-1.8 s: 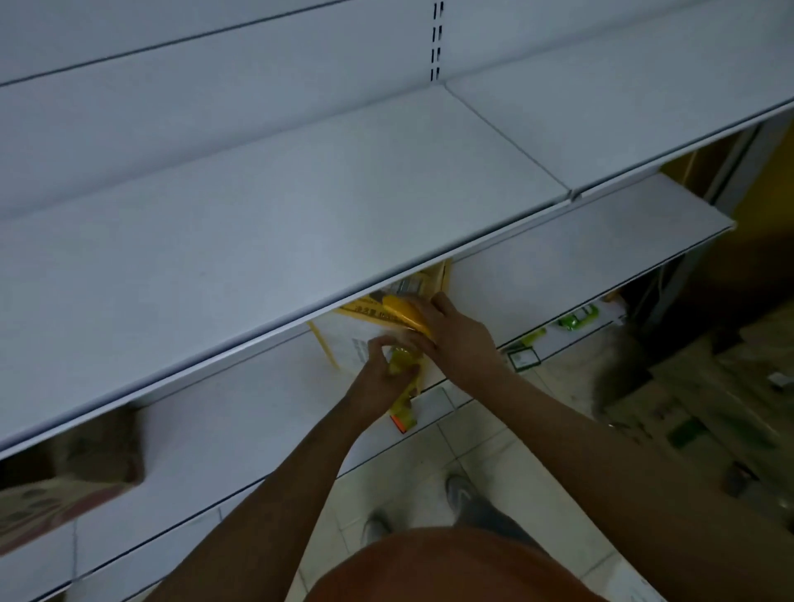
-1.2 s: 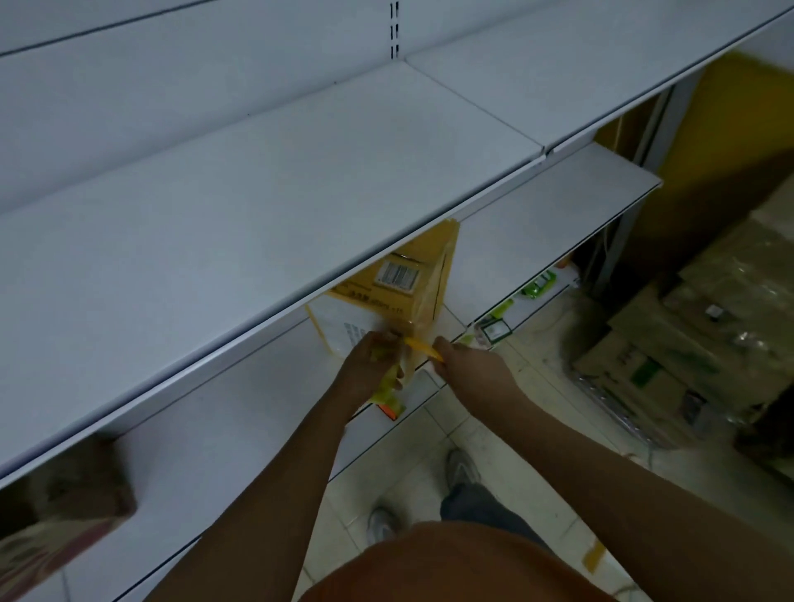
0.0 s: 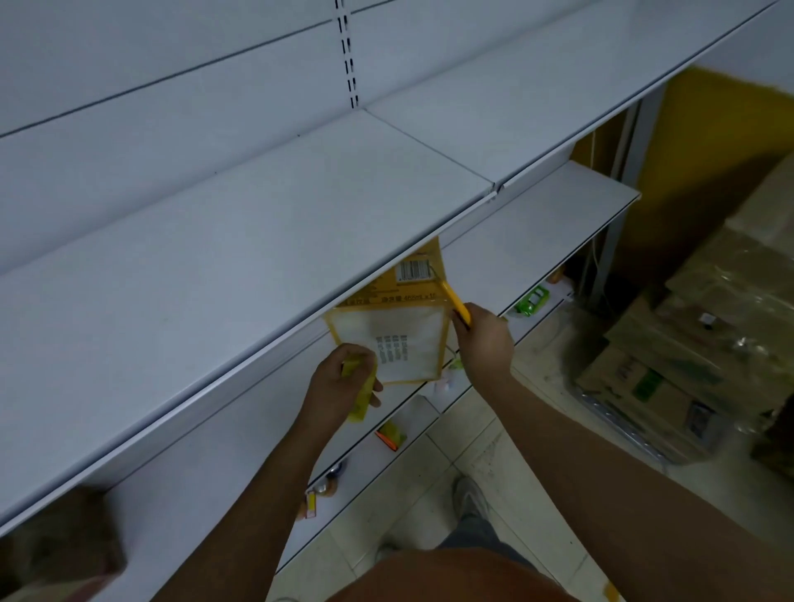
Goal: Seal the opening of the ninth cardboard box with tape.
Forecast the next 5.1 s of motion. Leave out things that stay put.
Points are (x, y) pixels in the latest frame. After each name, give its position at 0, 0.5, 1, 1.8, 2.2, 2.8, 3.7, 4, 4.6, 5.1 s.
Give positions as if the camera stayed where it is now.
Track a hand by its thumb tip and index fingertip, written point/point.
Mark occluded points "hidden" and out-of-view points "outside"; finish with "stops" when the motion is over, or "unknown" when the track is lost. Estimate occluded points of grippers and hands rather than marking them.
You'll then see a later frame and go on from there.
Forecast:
yellow cardboard box: (392, 313) (385, 325) (385, 325) (385, 325) (385, 325) (385, 325) (448, 295) (443, 330) (472, 509) outside
roll of yellowish clear tape: (360, 387) (373, 389) (330, 428) (227, 469) (275, 423) (275, 399) (268, 393) stops
yellow utility knife: (457, 304) (365, 236) (348, 228) stops
left hand: (372, 359)/(373, 363) (371, 348)/(389, 349) (312, 378)/(337, 369) (200, 441)/(186, 408) (245, 384)/(255, 375) (212, 339)/(256, 358) (399, 314)/(355, 316) (425, 370)/(404, 369) (417, 550)/(429, 529) outside
right hand: (457, 312)/(458, 328) (380, 254)/(377, 222) (314, 367)/(332, 349) (179, 396)/(177, 397) (218, 345)/(209, 348) (231, 326)/(216, 314) (521, 335)/(498, 315) (509, 300)/(511, 276) (502, 446)/(488, 453) outside

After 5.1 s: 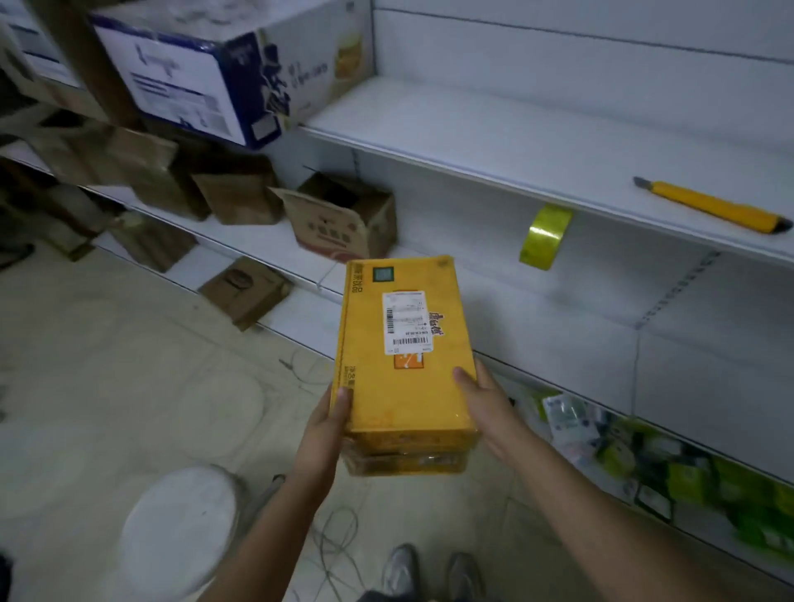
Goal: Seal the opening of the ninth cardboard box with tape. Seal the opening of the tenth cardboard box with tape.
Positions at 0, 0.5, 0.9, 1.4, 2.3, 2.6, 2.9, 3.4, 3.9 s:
yellow cardboard box: (404, 362) (322, 214) (368, 43) (383, 60) (373, 91) stops
brown cardboard box with red print: (340, 218) (340, 218) (340, 218) (340, 218) (340, 218) (340, 218) (338, 234) (344, 259) (358, 284)
left hand: (348, 380)/(354, 374) (214, 272)/(241, 266) (206, 28)/(245, 52) (278, 28)/outside (213, 138)/(211, 128) (268, 236)/(276, 230) (282, 236)/(288, 238) (281, 223)/(270, 242) (289, 284)/(297, 280)
right hand: (456, 364)/(455, 349) (416, 265)/(413, 203) (453, 51)/outside (378, 40)/outside (389, 156)/(390, 143) (363, 234)/(375, 213) (352, 214)/(355, 205) (361, 261)/(358, 266) (380, 283)/(404, 292)

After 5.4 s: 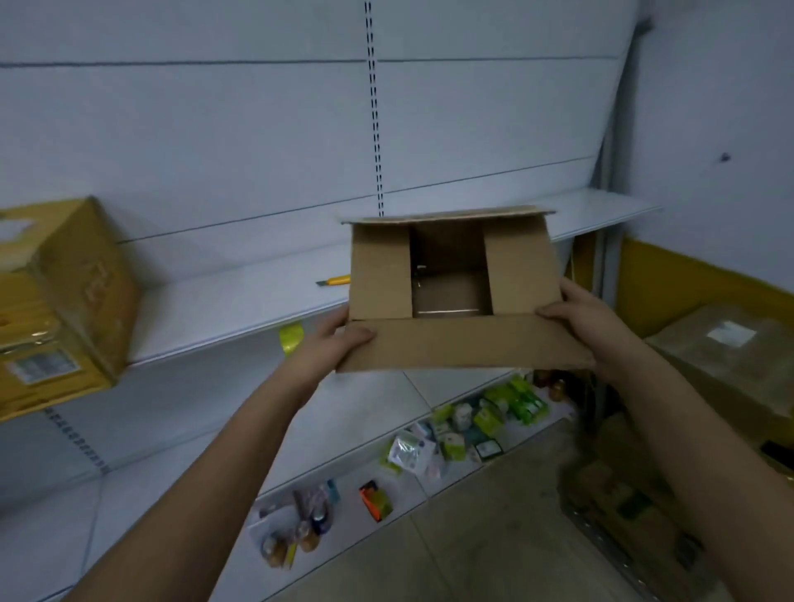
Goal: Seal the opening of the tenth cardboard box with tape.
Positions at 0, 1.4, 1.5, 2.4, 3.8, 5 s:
roll of yellowish clear tape: (292, 338) (292, 338) (292, 338) (292, 338) (300, 345) (256, 340)
yellow utility knife: (345, 288) (345, 288) (345, 288) (355, 281) (349, 268) (349, 268)
brown cardboard box with red print: (457, 292) (249, 239) (249, 237) (245, 248) (220, 255) (224, 240)
left hand: (373, 326)/(372, 303) (249, 212)/(221, 186) (249, 215)/(235, 178) (220, 267)/(156, 258) (286, 309)/(287, 310) (246, 292)/(263, 293)
right hand: (537, 305)/(530, 274) (266, 204)/(250, 199) (268, 203)/(248, 206) (335, 285)/(336, 279) (281, 267)/(291, 266) (261, 225)/(275, 198)

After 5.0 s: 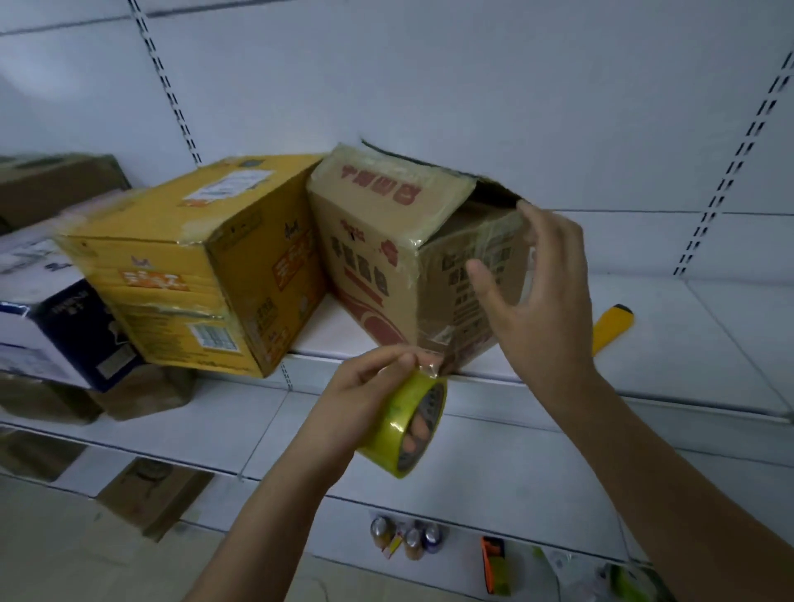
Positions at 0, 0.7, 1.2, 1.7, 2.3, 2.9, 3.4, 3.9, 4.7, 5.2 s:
roll of yellowish clear tape: (404, 420) (386, 165) (438, 171) (453, 169) (440, 174) (433, 180) (438, 180) (467, 182) (404, 168) (369, 193)
brown cardboard box with red print: (419, 258) (422, 286) (420, 285) (420, 285) (422, 276) (422, 266) (427, 261) (442, 254) (513, 266) (521, 264)
left hand: (413, 355)/(438, 365) (446, 75)/(463, 126) (505, 151)/(487, 176) (458, 151)/(476, 124) (424, 151)/(435, 152) (422, 151)/(433, 150) (429, 152)/(444, 149) (453, 153)/(463, 162) (370, 134)/(438, 119) (358, 153)/(431, 154)
right hand: (477, 257)/(519, 211) (516, 200)/(495, 198) (509, 162)/(507, 176) (528, 173)/(530, 192) (567, 201)/(561, 211) (560, 213)/(564, 181) (560, 219)/(559, 199) (511, 205)/(535, 190) (600, 173)/(593, 196) (593, 177)/(594, 192)

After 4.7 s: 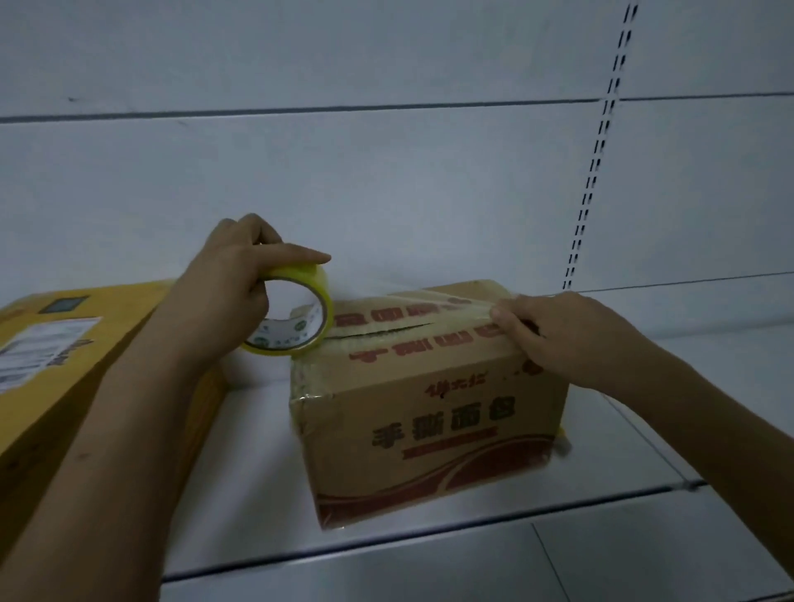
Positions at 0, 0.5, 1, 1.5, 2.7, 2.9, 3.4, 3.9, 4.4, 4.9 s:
roll of yellowish clear tape: (285, 310) (243, 345) (266, 382) (269, 390) (330, 447) (453, 472) (575, 433) (575, 479) (568, 462) (565, 460)
yellow utility knife: (561, 437) (561, 437) (561, 437) hidden (598, 419) (722, 390) (765, 237) (634, 301) (661, 412) (643, 401)
brown cardboard box with red print: (428, 400) (436, 394) (433, 389) (416, 385) (428, 415) (492, 420) (589, 380) (604, 378) stops
left hand: (235, 279)/(318, 255) (221, 298)/(315, 291) (232, 374)/(294, 321) (246, 376)/(290, 319) (332, 376)/(364, 401) (474, 429)/(469, 401) (603, 381)/(567, 367) (619, 414)/(593, 414) (609, 409)/(604, 415) (598, 407)/(595, 413)
right hand: (495, 303)/(486, 312) (488, 306)/(485, 307) (475, 323)/(479, 316) (319, 418)/(317, 329) (609, 436)/(623, 427) (704, 402)/(720, 388) (760, 247)/(772, 231) (606, 315)/(623, 303) (786, 510)/(682, 396) (729, 482)/(649, 380)

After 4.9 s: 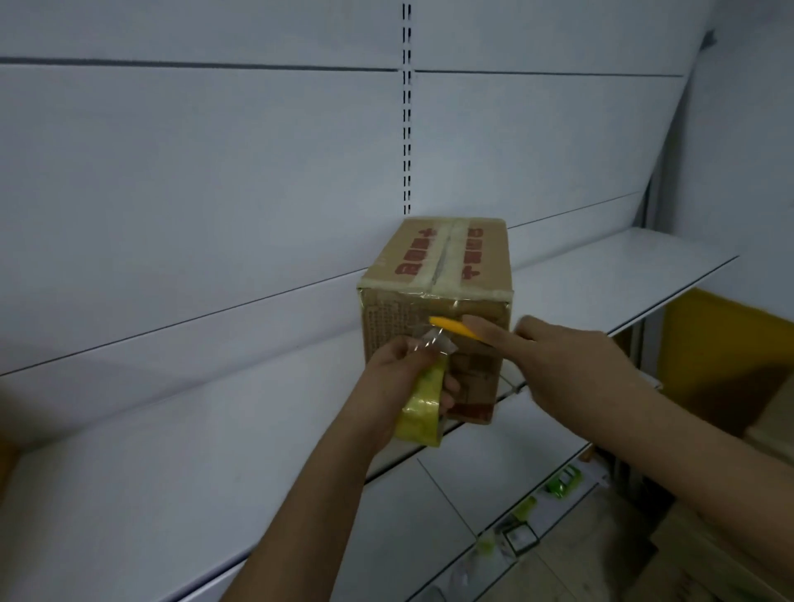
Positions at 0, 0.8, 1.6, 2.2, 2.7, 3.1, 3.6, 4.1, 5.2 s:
roll of yellowish clear tape: (422, 400) (221, 460) (334, 387) (367, 300) (293, 275) (325, 289) (415, 332) (431, 334) (473, 332)
yellow utility knife: (469, 331) (309, 416) (338, 422) stops
brown cardboard box with red print: (437, 314) (437, 314) (440, 323) (440, 317) (440, 317) (440, 317) (507, 309) (506, 302) (506, 289)
left hand: (439, 346)/(438, 353) (228, 406)/(225, 414) (342, 330)/(345, 341) (415, 309)/(436, 240) (351, 287)/(358, 262) (365, 292)/(385, 238) (455, 304)/(457, 263) (466, 286)/(464, 268) (503, 282)/(483, 252)
right hand: (532, 377)/(471, 313) (328, 441)/(321, 410) (427, 311)/(429, 280) (465, 261)/(467, 268) (557, 281)/(556, 288) (527, 316)/(522, 323) (589, 274)/(577, 255) (527, 280)/(520, 260) (596, 250)/(591, 238)

